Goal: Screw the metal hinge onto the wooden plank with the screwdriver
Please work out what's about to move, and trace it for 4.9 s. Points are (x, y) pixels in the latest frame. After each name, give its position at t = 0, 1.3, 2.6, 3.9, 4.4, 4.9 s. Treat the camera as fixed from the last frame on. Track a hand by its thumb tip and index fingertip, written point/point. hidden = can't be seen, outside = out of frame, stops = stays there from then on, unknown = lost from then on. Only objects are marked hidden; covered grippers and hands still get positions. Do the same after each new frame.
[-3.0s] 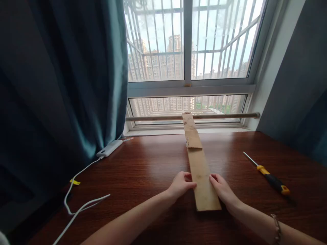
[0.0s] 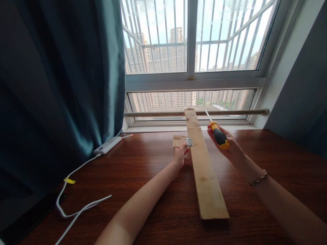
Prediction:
yellow and black screwdriver: (217, 131) (210, 123) (206, 122) stops
right hand: (216, 138)/(214, 124) (202, 122)/(203, 126) (201, 126)/(203, 124) (203, 125)/(205, 121) (204, 122)/(208, 117) (203, 122)/(210, 116)

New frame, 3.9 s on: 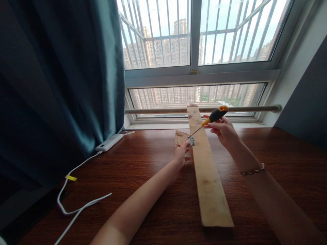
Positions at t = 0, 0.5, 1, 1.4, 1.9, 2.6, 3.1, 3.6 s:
right hand: (206, 123)/(209, 118) (207, 120)/(213, 115) (206, 120)/(215, 113) (209, 120)/(217, 111) (210, 120)/(223, 113) (211, 118)/(226, 111) (212, 118)/(222, 106) (215, 115)/(227, 112)

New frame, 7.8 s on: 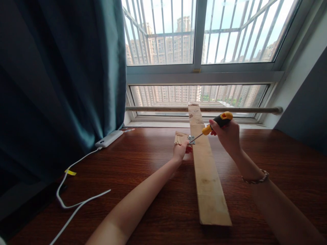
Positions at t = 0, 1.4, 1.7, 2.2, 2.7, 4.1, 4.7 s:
yellow and black screwdriver: hidden hidden (215, 124) (217, 125) (217, 126) (221, 153) (218, 150)
left hand: (189, 141)/(191, 144) (189, 141)/(188, 139) stops

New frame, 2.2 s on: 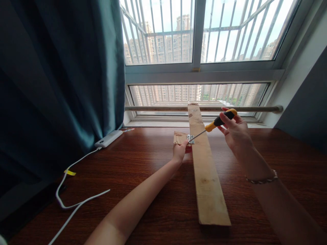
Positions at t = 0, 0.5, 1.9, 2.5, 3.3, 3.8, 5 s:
yellow and black screwdriver: (214, 125) (215, 125) (220, 152) (219, 149) stops
right hand: (221, 115)/(225, 111) (214, 118)/(225, 111) (214, 143)/(218, 140) (206, 132)/(207, 132) (189, 141)/(190, 140) stops

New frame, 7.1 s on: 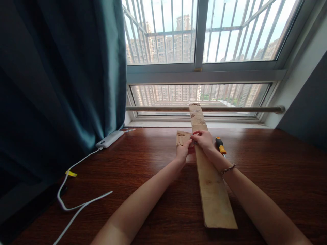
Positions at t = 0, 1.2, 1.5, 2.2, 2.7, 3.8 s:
small square wooden piece: (183, 138) (148, 150) (141, 152) (134, 151) (131, 153) (131, 153)
right hand: (192, 136)/(192, 135) (201, 130)/(202, 129) (190, 139)/(192, 139) (174, 156)/(176, 154) (170, 167)/(172, 164) (173, 161)/(173, 153)

